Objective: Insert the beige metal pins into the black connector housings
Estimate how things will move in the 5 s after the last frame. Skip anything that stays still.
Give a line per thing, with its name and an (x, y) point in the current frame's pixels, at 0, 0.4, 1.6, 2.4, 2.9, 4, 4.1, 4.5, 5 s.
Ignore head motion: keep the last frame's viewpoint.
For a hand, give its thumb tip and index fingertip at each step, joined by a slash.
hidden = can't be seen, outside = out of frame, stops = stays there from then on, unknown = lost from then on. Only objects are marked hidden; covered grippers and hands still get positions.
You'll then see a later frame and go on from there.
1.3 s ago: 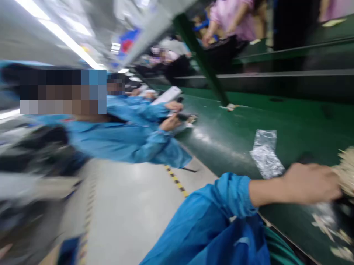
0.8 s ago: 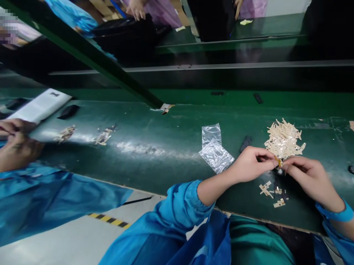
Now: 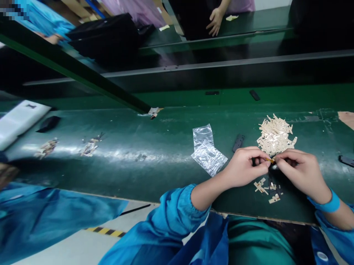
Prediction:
black plastic connector housing: (238, 142) (238, 142) (238, 142) (238, 142) (238, 142) (238, 142) (238, 142) (259, 151) (261, 155)
left hand: (268, 165)/(271, 164) (269, 166)/(273, 166) (272, 166)/(272, 165) (280, 162)/(269, 169) (277, 165)/(271, 165) (239, 143)/(234, 146) (236, 140)/(232, 142) (262, 154)/(265, 141) (260, 166)/(267, 143)
right hand: (278, 159)/(276, 165) (271, 161)/(271, 172) (274, 161)/(275, 164) (272, 165)/(275, 168) (273, 162)/(276, 164) (276, 164)/(278, 169) (276, 162)/(278, 166) (269, 149)/(270, 151) (269, 155)/(270, 155)

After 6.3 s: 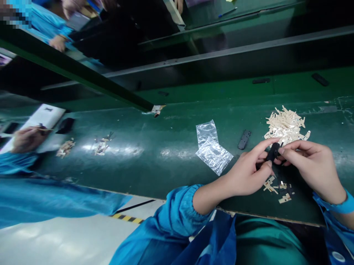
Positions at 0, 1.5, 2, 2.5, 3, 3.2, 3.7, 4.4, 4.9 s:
black plastic connector housing: (272, 153) (272, 153) (272, 153) (274, 153) (272, 155) (274, 155) (275, 158) (281, 182) (351, 155)
left hand: (270, 166)/(280, 140) (271, 164)/(278, 138) (270, 164)/(277, 138) (275, 164)/(281, 140) (275, 154)/(282, 141) (275, 155)/(283, 143) (276, 156)/(280, 145) (287, 179)/(288, 153) (283, 184)/(281, 174)
right hand: (278, 152)/(280, 154) (274, 154)/(279, 161) (274, 154)/(279, 161) (274, 153)/(282, 163) (276, 157)/(281, 164) (273, 158)/(278, 161) (287, 151)/(290, 156) (284, 191)/(276, 181) (301, 187)/(295, 176)

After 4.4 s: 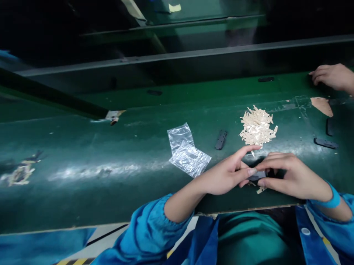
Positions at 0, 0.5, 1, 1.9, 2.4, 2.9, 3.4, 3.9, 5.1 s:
black plastic connector housing: (257, 175) (311, 141) stops
left hand: (259, 171)/(260, 148) (259, 177)/(257, 168) (260, 175)/(263, 167) (248, 148)/(245, 151) unknown
right hand: (258, 182)/(251, 175) (274, 176)/(268, 168) (265, 170)/(272, 170) unknown

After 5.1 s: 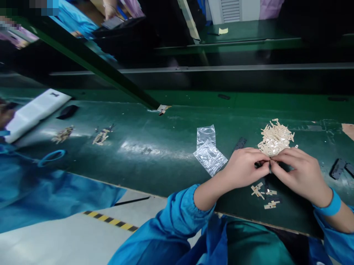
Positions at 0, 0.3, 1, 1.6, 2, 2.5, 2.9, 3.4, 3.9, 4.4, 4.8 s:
black plastic connector housing: (241, 144) (241, 144) (241, 144) (241, 144) (241, 144) (241, 144) (241, 144) (240, 142) (249, 137) (270, 158) (271, 159)
small black and gold contact strip: (270, 161) (272, 163) (275, 157) (275, 157) (277, 155) (276, 156) (276, 156) (278, 153) (277, 155) (277, 156) (276, 158)
left hand: (268, 163)/(270, 165) (269, 166)/(271, 168) (271, 162)/(269, 162) (276, 163)/(273, 165) (279, 163)/(279, 163) (278, 155)/(272, 162) (279, 156)/(271, 163) (245, 144)/(237, 142) (251, 138)/(252, 134) (271, 165)/(274, 143) (270, 167)/(276, 145)
right hand: (273, 161)/(272, 164) (275, 162)/(273, 169) (273, 160)/(275, 158) (275, 158)/(279, 161) (276, 155)/(279, 157) (274, 159)/(276, 162) (273, 160)/(276, 165) (277, 154)/(278, 157) (276, 155)/(276, 156) stops

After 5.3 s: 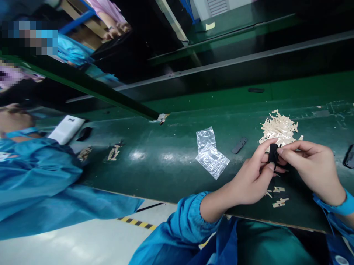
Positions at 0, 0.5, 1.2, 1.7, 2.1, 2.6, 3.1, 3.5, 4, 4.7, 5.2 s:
black plastic connector housing: (272, 156) (271, 156) (254, 149) (255, 150) (263, 149) (260, 142) (270, 151) (266, 150) (270, 153) stops
left hand: (273, 166)/(278, 140) (273, 165)/(277, 140) (273, 156)/(262, 132) (273, 158)/(263, 131) (265, 156)/(264, 133) (264, 156)/(277, 138) (270, 158)/(276, 134) (273, 156)/(268, 138) (271, 166)/(275, 139) stops

